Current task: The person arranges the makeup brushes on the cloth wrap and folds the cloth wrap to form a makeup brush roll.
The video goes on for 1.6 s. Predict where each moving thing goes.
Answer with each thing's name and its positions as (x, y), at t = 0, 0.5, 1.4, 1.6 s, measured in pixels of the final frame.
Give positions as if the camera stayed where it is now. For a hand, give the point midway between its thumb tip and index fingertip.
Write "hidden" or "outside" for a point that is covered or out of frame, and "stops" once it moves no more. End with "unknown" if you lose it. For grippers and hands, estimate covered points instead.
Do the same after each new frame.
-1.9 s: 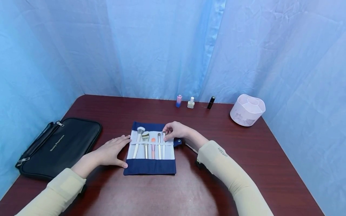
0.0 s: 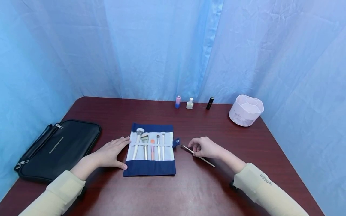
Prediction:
thin gold makeup brush: (199, 157) (196, 142) (171, 117) (170, 120)
right hand: (193, 150) (193, 135) (174, 110) (173, 111)

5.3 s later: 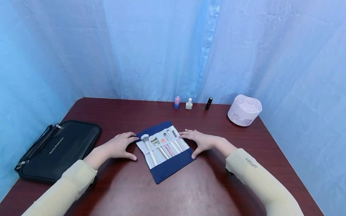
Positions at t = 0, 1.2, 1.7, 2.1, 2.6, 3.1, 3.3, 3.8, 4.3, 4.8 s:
slim white makeup brush: (175, 140) (173, 137) (173, 138) (170, 137) (168, 136) stops
thin gold makeup brush: (179, 139) (176, 135) (176, 135) (173, 135) (170, 133) stops
left hand: (141, 147) (148, 137) (149, 141) (149, 145) (149, 151) (151, 151) (153, 155) (147, 163) (149, 147) (149, 148)
right hand: (187, 146) (185, 144) (184, 153) (185, 151) (185, 147) (185, 145) (186, 152) (190, 163) (188, 147) (187, 147)

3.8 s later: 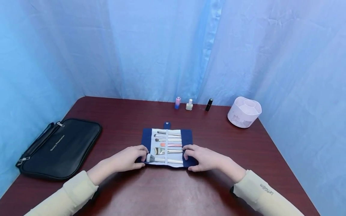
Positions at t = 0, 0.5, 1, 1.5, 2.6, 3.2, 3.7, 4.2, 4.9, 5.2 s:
navy cloth brush wrap: (167, 148) (167, 145) (167, 144) (167, 144) (167, 135) stops
left hand: (147, 162) (149, 147) (149, 147) (151, 150) (151, 130) (153, 128) (158, 130) (160, 135) stops
right hand: (190, 163) (188, 147) (187, 147) (186, 150) (186, 131) (185, 129) (184, 129) (171, 125) (168, 128) (169, 132)

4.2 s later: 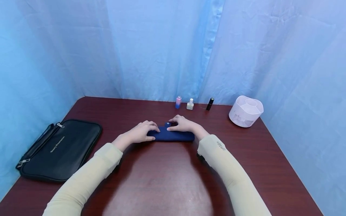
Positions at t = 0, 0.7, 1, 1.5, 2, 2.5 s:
right hand: (171, 125) (169, 128) (170, 132) (170, 129) (170, 128) (169, 126)

